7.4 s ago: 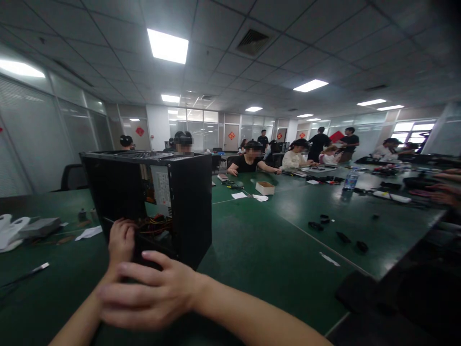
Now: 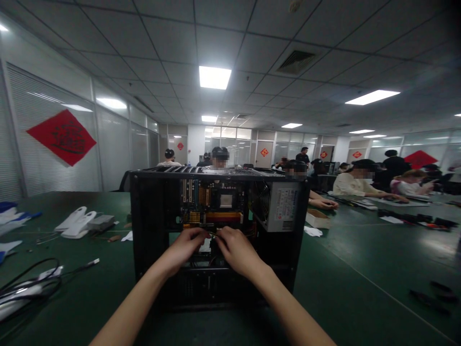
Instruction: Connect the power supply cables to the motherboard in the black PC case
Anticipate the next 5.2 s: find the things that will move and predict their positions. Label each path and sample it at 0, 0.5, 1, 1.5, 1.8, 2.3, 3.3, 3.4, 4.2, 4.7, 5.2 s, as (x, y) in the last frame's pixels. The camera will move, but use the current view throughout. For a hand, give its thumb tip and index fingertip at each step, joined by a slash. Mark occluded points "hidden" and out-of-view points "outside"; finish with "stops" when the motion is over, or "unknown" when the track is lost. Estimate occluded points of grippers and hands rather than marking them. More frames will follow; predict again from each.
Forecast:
yellow and black cable with small white plug: hidden (212, 239) (210, 224) (210, 220) (215, 229) (214, 255) (230, 252) (230, 252) (232, 250) stops
left hand: (208, 234)/(210, 240) (213, 243)/(215, 239) (203, 221)/(201, 228) (186, 218)/(195, 213) (204, 232)/(211, 231) (222, 266)/(225, 271) (225, 255)/(230, 256) (224, 253)/(228, 259) (224, 255)/(228, 262) stops
right hand: (217, 239)/(214, 240) (218, 245)/(215, 247) (222, 229)/(220, 233) (218, 233)/(220, 242) (216, 237)/(221, 248) (214, 260)/(208, 249) (233, 234)/(235, 248) (233, 237)/(236, 251) (230, 234)/(235, 249) (231, 231)/(236, 245) (231, 232)/(235, 243)

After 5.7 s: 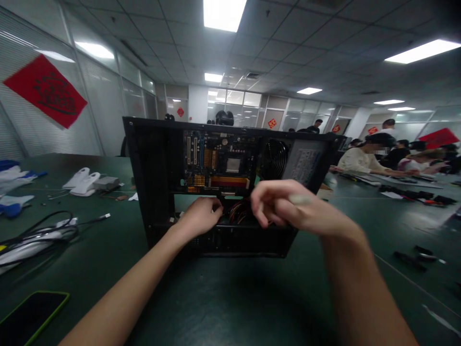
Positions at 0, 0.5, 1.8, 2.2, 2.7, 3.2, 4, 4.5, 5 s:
yellow and black cable with small white plug: (241, 213) (241, 248) stops
multicolored power cable with white Molex and black SATA plugs: hidden hidden (231, 199) (236, 185) (223, 204) (233, 201) (253, 194) (251, 197) (246, 177)
left hand: (222, 207)/(223, 212) (215, 209)/(217, 210) (225, 203)/(237, 191) (219, 220)/(232, 197) (225, 195)/(227, 197) (236, 199)/(241, 192) (240, 196)/(239, 201) (254, 230)/(261, 199) (243, 186)/(244, 192)
right hand: (285, 221)/(254, 226) (376, 196)/(317, 202) (238, 195)/(236, 205) (249, 173)/(245, 185) (225, 209)/(233, 228) (222, 213)/(219, 183) (276, 157)/(270, 175) (270, 158)/(265, 177) (260, 172)/(253, 173)

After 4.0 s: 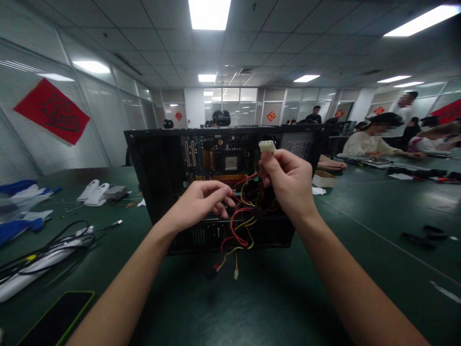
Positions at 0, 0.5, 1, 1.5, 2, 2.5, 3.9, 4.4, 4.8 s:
multicolored power cable with white Molex and black SATA plugs: (246, 187) (245, 190) (238, 172) (238, 175) (249, 189) (246, 190) (251, 182) (230, 180) (221, 207)
left hand: (235, 191)/(236, 196) (250, 220)/(255, 192) (235, 182)/(239, 187) (232, 184)/(233, 181) (235, 194)/(243, 174) (227, 193)/(242, 177) (229, 206)/(230, 146) (196, 183)/(193, 155) (223, 178)/(228, 168)
right hand: (261, 152)/(260, 169) (256, 153)/(255, 172) (249, 168)/(244, 169) (232, 188)/(226, 189) (236, 197)/(231, 200) (233, 195)/(229, 200) (272, 155)/(273, 172) (245, 190)/(245, 173) (226, 207)/(213, 197)

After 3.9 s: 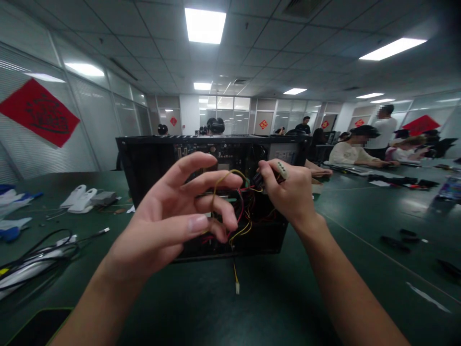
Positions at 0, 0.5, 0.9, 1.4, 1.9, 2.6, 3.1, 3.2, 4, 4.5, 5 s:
multicolored power cable with white Molex and black SATA plugs: (239, 189) (218, 189) (211, 215) (247, 224) (247, 226) (238, 302) (225, 291) stops
red and black power cable with white plug: hidden hidden hidden hidden hidden hidden (211, 216) (212, 216) (215, 194) (219, 205) (215, 201)
left hand: (216, 213)/(219, 156) (187, 189)/(185, 162) (213, 185)/(218, 175) (242, 233)/(274, 224) (248, 231)/(263, 240) (222, 213)/(222, 217) (211, 216)/(213, 220) (212, 218)/(214, 226) (209, 205)/(209, 207) (212, 219)/(215, 210) (218, 203)/(219, 210)
right hand: (260, 163)/(262, 179) (234, 196)/(235, 180) (217, 212)/(204, 203) (224, 223)/(228, 232) (225, 231)/(217, 231) (246, 329)/(224, 290) (211, 218)/(209, 219) (210, 218)/(209, 221) (226, 190)/(225, 195) (232, 185)/(230, 194) (226, 188)/(223, 193)

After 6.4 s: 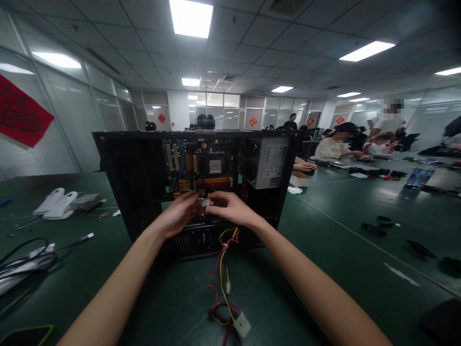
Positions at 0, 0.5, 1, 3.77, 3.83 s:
left hand: (202, 195)/(206, 195) (205, 195)/(203, 197) (205, 194)/(202, 196) (198, 193)/(195, 192) (199, 193)/(196, 192)

